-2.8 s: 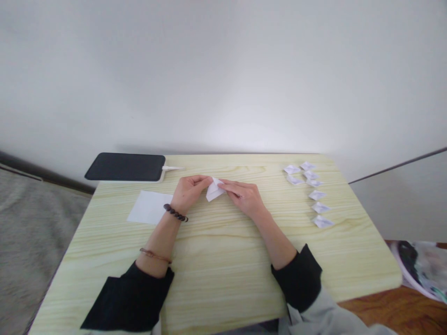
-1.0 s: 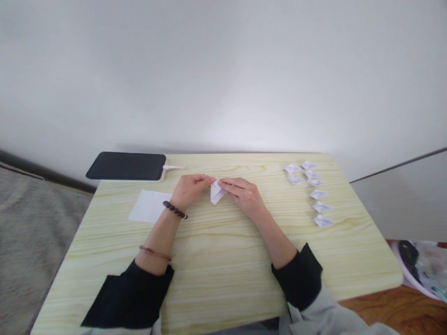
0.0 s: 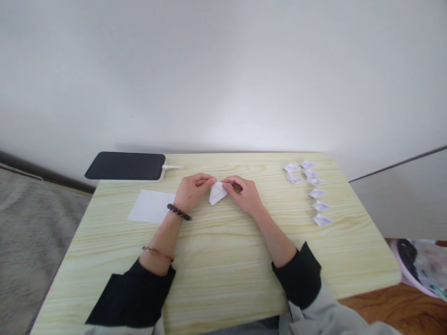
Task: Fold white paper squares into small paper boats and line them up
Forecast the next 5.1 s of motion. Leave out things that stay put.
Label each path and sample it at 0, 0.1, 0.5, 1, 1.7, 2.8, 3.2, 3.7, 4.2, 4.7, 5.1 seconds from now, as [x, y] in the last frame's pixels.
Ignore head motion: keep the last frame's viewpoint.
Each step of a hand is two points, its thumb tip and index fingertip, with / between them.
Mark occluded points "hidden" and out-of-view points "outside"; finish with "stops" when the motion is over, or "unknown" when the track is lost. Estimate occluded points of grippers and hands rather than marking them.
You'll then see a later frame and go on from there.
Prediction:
partly folded white paper boat: [218, 192] [219, 191] [218, 190] [219, 195] [222, 186] [221, 183] [220, 183] [221, 184] [221, 188] stops
left hand: [217, 180]/[216, 181] [218, 181]/[216, 181] [219, 181]/[218, 184] [221, 185]/[220, 188] [221, 182]/[218, 182] [216, 186]/[213, 173] [216, 186]/[215, 177] [218, 186]/[218, 180] [218, 186]/[217, 186] [215, 186]/[218, 187] [211, 192]/[219, 188]

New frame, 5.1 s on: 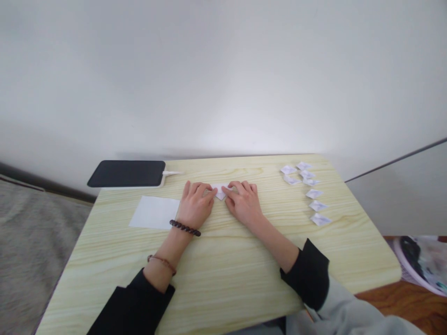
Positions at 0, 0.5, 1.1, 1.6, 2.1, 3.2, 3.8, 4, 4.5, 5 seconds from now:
left hand: [210, 196]/[218, 192] [214, 190]/[213, 190] [215, 191]/[210, 185] [214, 189]/[211, 183] [213, 186]/[214, 187] [213, 193]/[214, 189] [215, 190]/[215, 194] [214, 187]/[215, 197] [212, 183]/[217, 197] [216, 191]/[215, 184]
right hand: [226, 197]/[221, 189] [229, 189]/[225, 188] [223, 188]/[225, 190] [221, 188]/[225, 193] [224, 186]/[223, 195] [222, 190]/[222, 196] [222, 189]/[222, 197] stops

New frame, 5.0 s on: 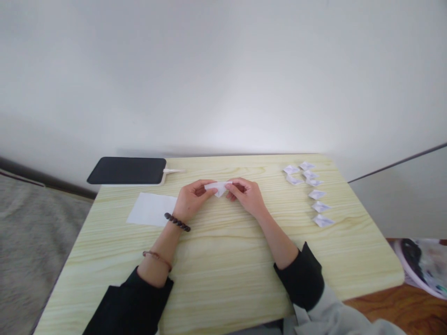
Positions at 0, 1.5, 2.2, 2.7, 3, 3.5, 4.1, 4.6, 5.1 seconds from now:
left hand: [217, 189]/[216, 183] [214, 189]/[217, 187] [213, 188]/[214, 189] [213, 188]/[212, 185] [213, 189]/[212, 185] [212, 189]/[212, 185] [216, 191]/[214, 190] [213, 191]/[215, 189] [203, 190]/[213, 189]
right hand: [225, 185]/[224, 186] [226, 188]/[222, 189] [228, 187]/[221, 186] [223, 188]/[226, 179] [223, 190]/[226, 176] [235, 190]/[226, 175] [222, 190]/[222, 185] stops

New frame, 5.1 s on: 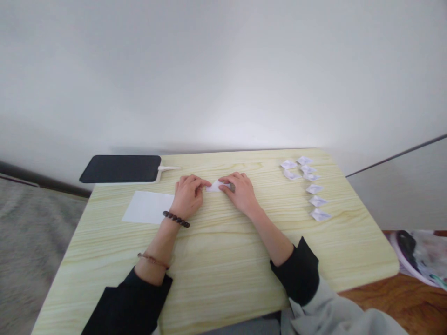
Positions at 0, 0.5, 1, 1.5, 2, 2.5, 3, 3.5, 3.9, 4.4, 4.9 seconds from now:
left hand: [200, 187]/[210, 186] [210, 187]/[210, 186] [208, 188]/[209, 179] [212, 188]/[212, 181] [213, 190]/[212, 182] [213, 188]/[213, 185] [213, 187]/[214, 185] [212, 185]/[214, 185] [213, 185]/[212, 178] [211, 183]/[212, 183] [210, 182]/[208, 181]
right hand: [220, 186]/[218, 182] [220, 188]/[218, 181] [231, 184]/[220, 176] [221, 189]/[219, 180] [220, 189]/[218, 183] [219, 189]/[218, 186] [221, 186]/[219, 186] [223, 183]/[221, 183] stops

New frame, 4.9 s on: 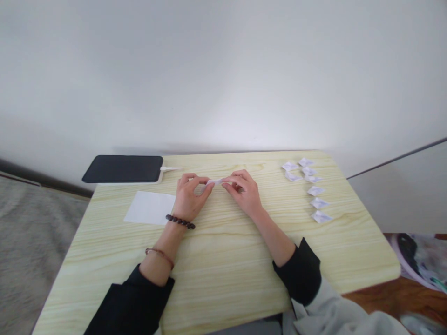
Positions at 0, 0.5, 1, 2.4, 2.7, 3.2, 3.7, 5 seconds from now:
partly folded white paper boat: [217, 182] [217, 182] [217, 184] [216, 185] [216, 187] [212, 195] [210, 198] [216, 187]
left hand: [211, 183]/[209, 182] [213, 184]/[212, 183] [214, 185]/[214, 185] [217, 188]/[215, 186] [218, 188]/[215, 188] [216, 186]/[218, 188] [217, 189]/[216, 194] [217, 187]/[215, 183]
right hand: [224, 183]/[222, 182] [224, 184]/[220, 180] [223, 185]/[220, 185] [224, 184]/[223, 184] [222, 187]/[222, 183] [223, 188]/[221, 187] [223, 191]/[218, 191] [225, 184]/[224, 190]

